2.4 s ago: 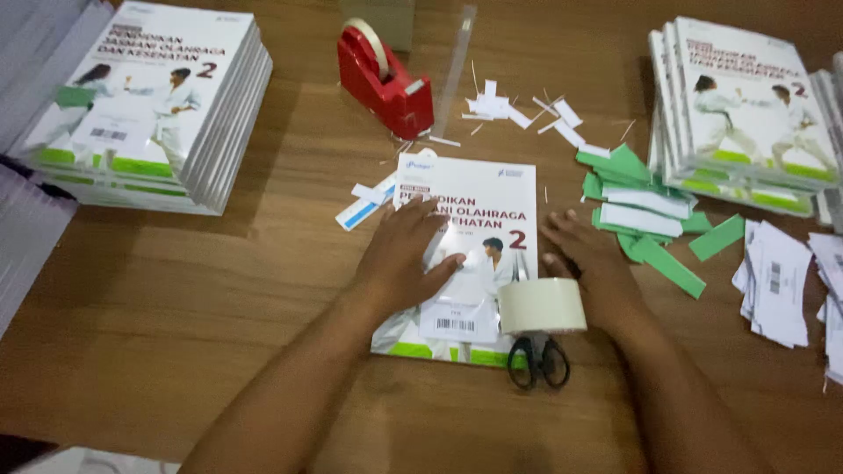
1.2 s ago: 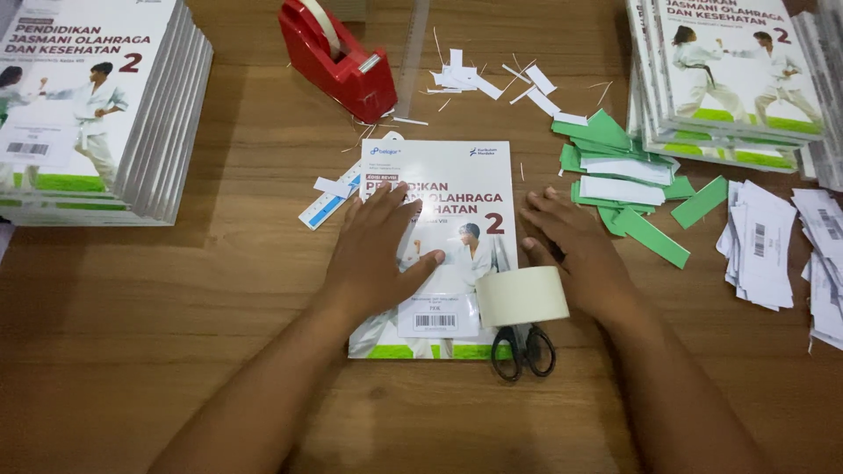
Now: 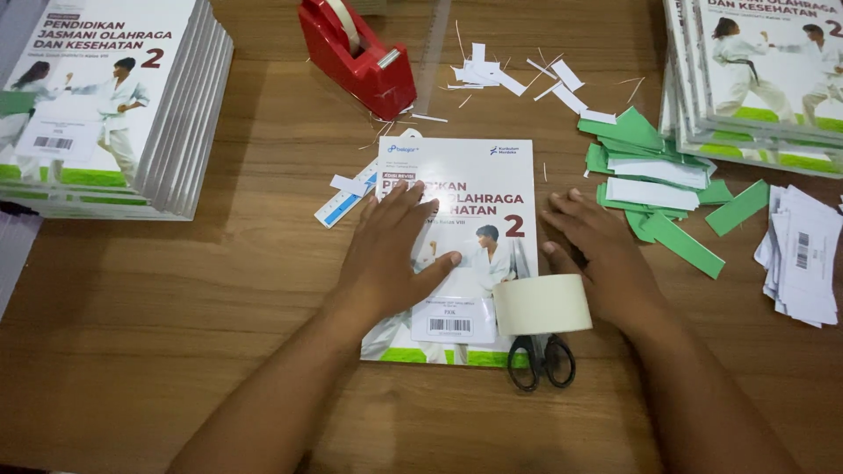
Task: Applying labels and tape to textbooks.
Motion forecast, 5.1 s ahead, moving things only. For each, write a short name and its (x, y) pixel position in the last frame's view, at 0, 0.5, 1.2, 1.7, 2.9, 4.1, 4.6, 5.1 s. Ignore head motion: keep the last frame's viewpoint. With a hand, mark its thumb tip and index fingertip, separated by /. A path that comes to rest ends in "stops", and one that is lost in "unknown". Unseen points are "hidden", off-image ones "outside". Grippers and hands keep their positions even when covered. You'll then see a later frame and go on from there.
wide roll of clear tape: (541, 304) (541, 304) (541, 304) (549, 303) (555, 291) stops
black-handled scissors: (537, 340) (537, 340) (537, 340) (545, 343) (543, 417) (523, 383) stops
left hand: (452, 254)/(434, 204) (453, 255)/(434, 205) (454, 253)/(428, 204) (490, 301)/(502, 253) (519, 287)/(515, 286) stops
right hand: (547, 247)/(541, 216) (543, 249)/(539, 218) (640, 255)/(653, 257) (542, 373)/(565, 335) outside (525, 410)/(518, 432) stops

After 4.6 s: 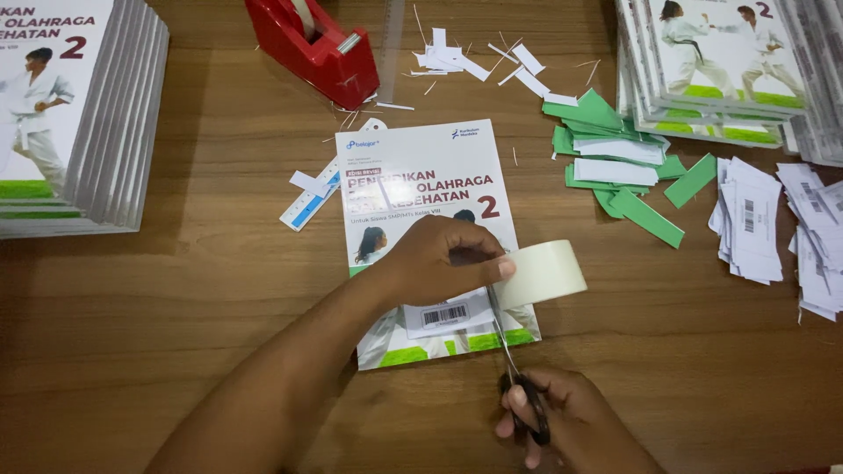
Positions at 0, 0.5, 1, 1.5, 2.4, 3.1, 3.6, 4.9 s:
wide roll of clear tape: (540, 273) (540, 272) (541, 274) (542, 273) (532, 253) (467, 182) (489, 171) (489, 171)
black-handled scissors: (510, 365) (509, 364) (510, 367) (510, 368) (510, 365) (584, 319) (500, 147) (472, 128)
left hand: (506, 272)/(496, 272) (505, 272)/(496, 272) (506, 271)/(497, 273) (507, 273)/(499, 272) (496, 256)/(499, 263) (474, 227)/(483, 194) (391, 289)/(380, 241) (429, 347)/(381, 231)
right hand: (512, 393)/(505, 414) (511, 394)/(504, 414) (509, 398)/(504, 416) (510, 402)/(506, 415) (517, 410)/(512, 413) (585, 366)/(574, 319) (522, 206)/(529, 165) (462, 280)/(426, 192)

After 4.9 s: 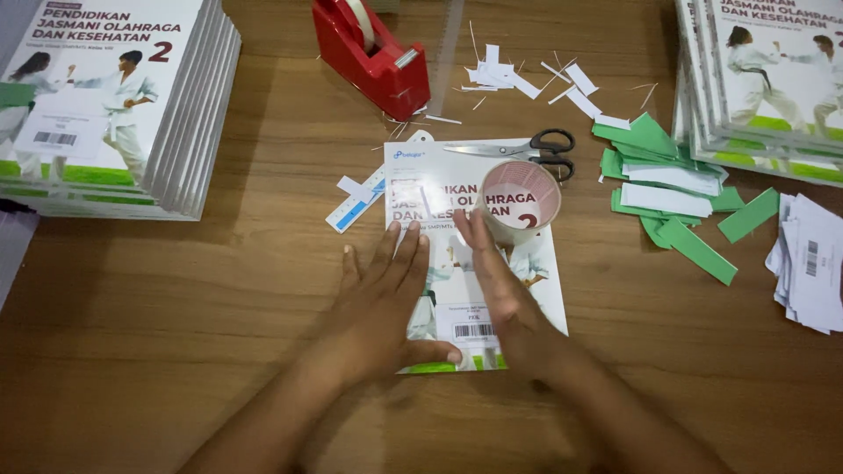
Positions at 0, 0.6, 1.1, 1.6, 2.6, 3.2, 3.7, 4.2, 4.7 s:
wide roll of clear tape: (519, 201) (519, 201) (519, 201) (519, 201) (519, 201) (519, 201) (533, 209) (511, 245) (494, 308)
left hand: (458, 362)/(421, 243) (492, 377)/(477, 279) (519, 377)/(521, 292) (513, 380)/(533, 325) (431, 364)/(434, 237) (426, 374)/(434, 239) (413, 375)/(440, 238) (465, 287)/(448, 217) (474, 284)/(474, 261)
right hand: (506, 304)/(474, 212) (555, 314)/(543, 283) (539, 304)/(530, 279) (537, 305)/(527, 280) (502, 373)/(507, 333) (431, 384)/(433, 301) (532, 246)/(535, 195) (512, 271)/(519, 252) (500, 293)/(502, 277)

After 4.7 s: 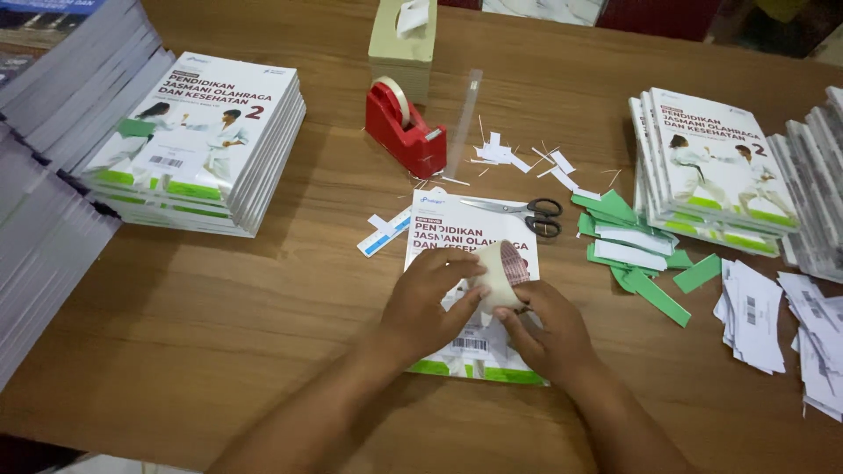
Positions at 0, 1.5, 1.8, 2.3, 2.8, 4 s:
wide roll of clear tape: (501, 276) (494, 279) (493, 289) (496, 314) (491, 325) (512, 309)
left hand: (483, 291)/(484, 273) (466, 284)/(475, 258) (464, 295)/(469, 285) (468, 300)/(469, 295) (465, 298)/(473, 297) (464, 308)/(464, 313)
right hand: (502, 310)/(504, 298) (489, 324)/(500, 305) (487, 334)/(492, 322) (482, 364)/(486, 337) (485, 368)/(486, 352) (500, 336)/(518, 342)

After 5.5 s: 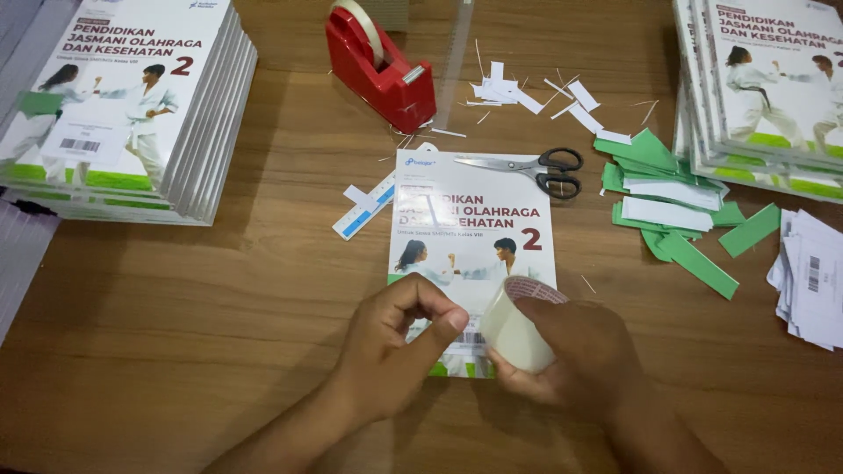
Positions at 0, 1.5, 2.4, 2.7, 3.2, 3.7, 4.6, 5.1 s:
wide roll of clear tape: (524, 324) (533, 322) (549, 328) (544, 342) (544, 345) (549, 354) stops
left hand: (459, 324)/(452, 328) (461, 326)/(454, 332) (447, 305)/(442, 309) (444, 328)/(436, 325) (438, 334)/(431, 334) (438, 336)/(436, 343) (436, 342)/(435, 320) (438, 345)/(435, 323)
right hand: (496, 355)/(514, 292) (515, 354)/(520, 288) (540, 368)/(543, 301) (541, 390)/(527, 311) (565, 398)/(554, 319) (569, 407)/(550, 328) (551, 396)/(537, 323) (548, 397)/(536, 323)

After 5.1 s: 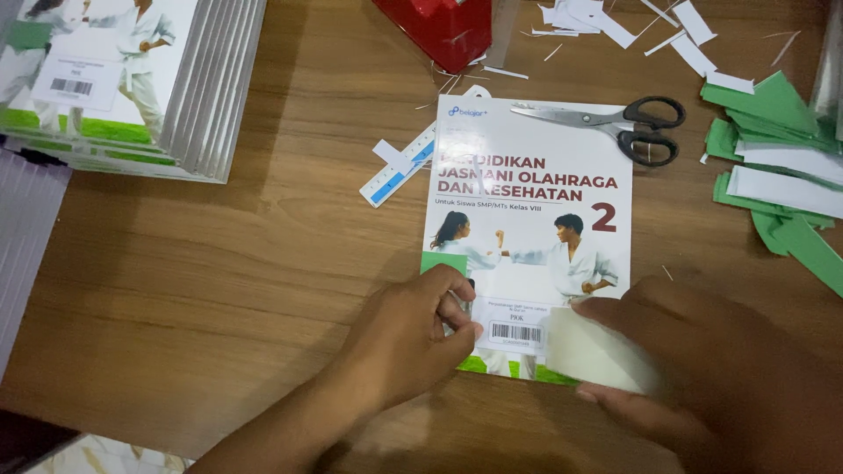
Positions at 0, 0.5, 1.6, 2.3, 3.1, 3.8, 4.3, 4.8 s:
left hand: (469, 336)/(467, 308) (470, 334)/(465, 307) (458, 322)/(451, 310) (505, 386)/(495, 316) (526, 418)/(498, 348) (510, 387)/(479, 313) (536, 430)/(494, 302) (534, 425)/(508, 312)
right hand: (596, 404)/(588, 315) (597, 402)/(588, 313) (589, 407)/(582, 319) (616, 393)/(594, 279) (633, 404)/(601, 299) (629, 407)/(599, 303) (635, 412)/(604, 312) (650, 402)/(609, 315)

